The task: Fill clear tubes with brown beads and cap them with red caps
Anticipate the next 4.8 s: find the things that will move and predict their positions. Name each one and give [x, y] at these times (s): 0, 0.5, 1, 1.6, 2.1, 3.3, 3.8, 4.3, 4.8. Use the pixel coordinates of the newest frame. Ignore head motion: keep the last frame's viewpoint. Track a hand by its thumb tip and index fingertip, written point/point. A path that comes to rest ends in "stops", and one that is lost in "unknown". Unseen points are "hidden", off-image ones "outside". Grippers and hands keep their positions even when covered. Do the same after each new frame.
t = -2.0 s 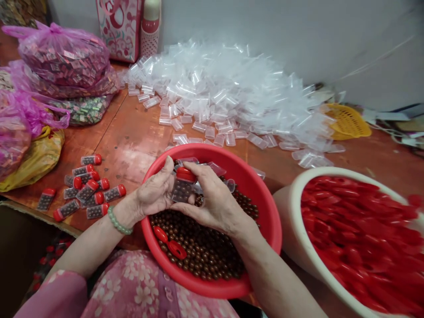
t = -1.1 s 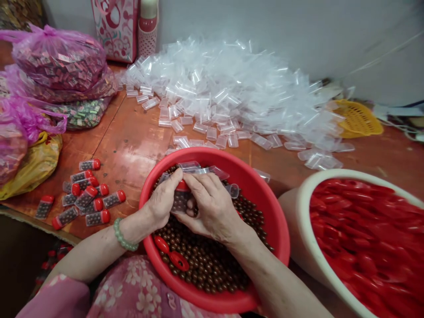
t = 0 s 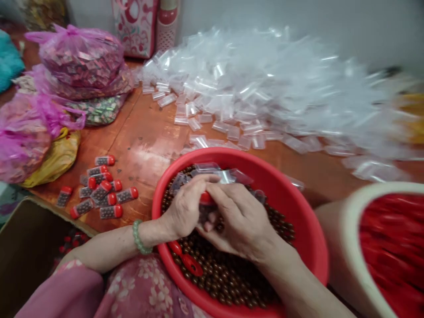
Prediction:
clear tube of brown beads with red cap: [206, 206] [96, 175] [76, 178] stops
clear plastic tube: hidden [184, 196] [186, 195] [194, 203] [201, 211] [203, 205] [201, 205] [205, 215] [201, 209]
red flip-top cap: [185, 258] [185, 258] [185, 258] [185, 258] [185, 258] [194, 238] [247, 225] [245, 212] [226, 211]
left hand: [202, 181]/[226, 186] [103, 177]/[105, 171] [153, 211]/[156, 197] [184, 255]/[189, 259] [194, 248]/[198, 253] [210, 213]/[213, 204] [210, 217]/[215, 206] [214, 227]/[222, 219] [209, 221]/[214, 216]
right hand: [200, 215]/[201, 182] [193, 207]/[191, 197] [186, 202]/[181, 188] [217, 228]/[209, 230] [202, 220]/[190, 207] [195, 253]/[194, 236] [235, 230]/[226, 215] [237, 214]/[214, 199] [226, 217]/[214, 209]

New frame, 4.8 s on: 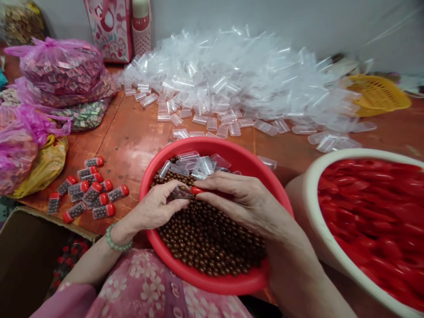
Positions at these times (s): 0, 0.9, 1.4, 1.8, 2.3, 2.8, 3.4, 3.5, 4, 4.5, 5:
clear plastic tube: [182, 193] [177, 193] [179, 188] [181, 199] [183, 184] [180, 178] [178, 180] [179, 179] [190, 181] [186, 182] [183, 182]
red flip-top cap: [197, 190] [183, 186] [205, 169] [210, 174] [217, 174] [196, 181] [202, 176] [208, 174] [216, 165] [205, 166] [189, 171]
left hand: [189, 203]/[193, 198] [189, 203]/[193, 200] [190, 201]/[195, 193] [196, 207]/[197, 200] [203, 192]/[194, 185] [199, 188]/[191, 181] [178, 180]/[190, 176] [180, 181]/[193, 179] [202, 197]/[208, 187] [196, 193]/[203, 183] [200, 191]/[203, 189]
right hand: [200, 196]/[191, 191] [190, 194]/[183, 190] [208, 179]/[200, 160] [221, 169]/[219, 157] [228, 170]/[230, 162] [203, 192]/[191, 177] [206, 185]/[194, 168] [211, 182]/[201, 165] [216, 172]/[210, 154] [208, 173]/[201, 157] [193, 178]/[187, 168]

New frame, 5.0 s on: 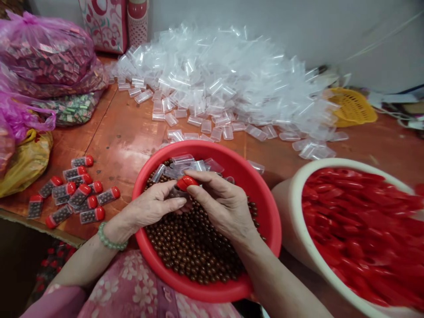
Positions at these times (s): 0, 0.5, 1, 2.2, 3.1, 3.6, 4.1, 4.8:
clear plastic tube: [180, 194] [175, 195] [178, 199] [168, 211] [61, 190] stops
red flip-top cap: [187, 183] [181, 187] [179, 188] [168, 199] [69, 189] stops
clear plastic tube: [158, 173] [158, 173] [158, 173] [158, 173] [158, 173] [168, 171] [167, 191] [184, 206]
left hand: [196, 202]/[198, 198] [190, 202]/[184, 205] [193, 201]/[200, 199] [163, 189]/[173, 192] [154, 176]/[161, 164] [161, 181]/[159, 181] [160, 193]/[161, 197] [172, 220]/[180, 229]
right hand: [189, 187]/[183, 175] [180, 197]/[174, 181] [170, 206]/[172, 176] [166, 217]/[165, 189] [172, 175]/[173, 176] [177, 177]/[176, 181] [193, 197]/[191, 198] [197, 198]/[191, 196]

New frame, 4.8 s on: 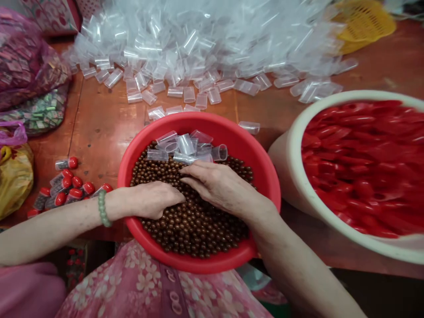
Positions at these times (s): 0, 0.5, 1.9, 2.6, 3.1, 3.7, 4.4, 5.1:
clear plastic tube: [171, 191] [187, 203] [167, 178] [166, 174] [160, 174] [150, 173] [151, 167] [155, 169]
left hand: [165, 206]/[175, 213] [183, 221]/[201, 205] [170, 188]/[180, 164] [171, 184]/[180, 170] [168, 182]/[179, 164] [164, 183]/[166, 174] [165, 172]/[167, 163] [169, 171]/[170, 164]
right hand: [185, 179]/[180, 178] [189, 177]/[183, 177] [209, 195]/[214, 197] [178, 165]/[167, 160] [161, 178]/[145, 155] [153, 202]/[142, 153] [197, 169]/[191, 158] [223, 176]/[219, 175]

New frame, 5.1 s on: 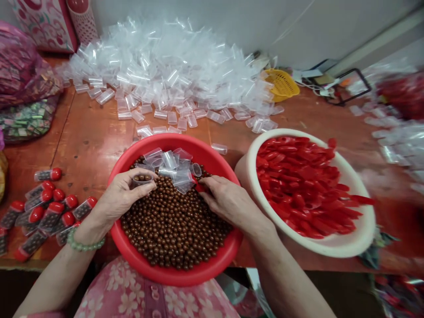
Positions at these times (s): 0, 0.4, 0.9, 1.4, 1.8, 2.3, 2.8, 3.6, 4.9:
clear plastic tube: [144, 182] [152, 197] [151, 208] [149, 201] [152, 208] [147, 208] [145, 206] [156, 205] [151, 209]
red flip-top cap: [197, 185] [191, 189] [172, 216] [177, 196] [154, 200] [147, 200] [143, 191] [157, 195] [151, 199]
left hand: [157, 184]/[158, 178] [172, 200]/[171, 194] [172, 212]/[171, 211] [168, 214]/[169, 201] [170, 220]/[173, 214] [163, 217]/[164, 219] [159, 202]/[158, 216] [175, 214]/[170, 218] [174, 217]/[167, 219]
right hand: [202, 190]/[198, 189] [198, 200]/[196, 193] [174, 220]/[159, 205] [181, 200]/[183, 194] [161, 202]/[158, 197] [155, 210]/[149, 198] [139, 224]/[142, 186] [163, 199]/[160, 194] [162, 204]/[156, 204]

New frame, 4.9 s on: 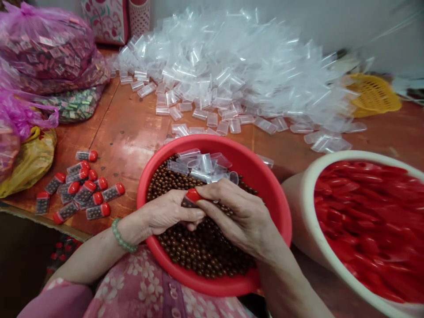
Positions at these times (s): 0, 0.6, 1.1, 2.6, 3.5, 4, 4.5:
clear plastic tube: [189, 204] [195, 206] [190, 203] [194, 206] [98, 178] [112, 180] [118, 183]
red flip-top cap: [193, 194] [197, 191] [192, 186] [194, 195] [103, 170] [115, 172] [122, 178]
left hand: [220, 218]/[203, 219] [219, 210]/[206, 221] [190, 171]/[202, 200] [227, 216]/[214, 211] [111, 174]/[102, 161] [130, 176]/[117, 162] [128, 182]/[129, 176]
right hand: [202, 202]/[195, 201] [187, 212]/[191, 184] [177, 212]/[190, 173] [189, 214]/[186, 185] [184, 203]/[179, 187] [179, 208]/[173, 194] [176, 209]/[172, 197]

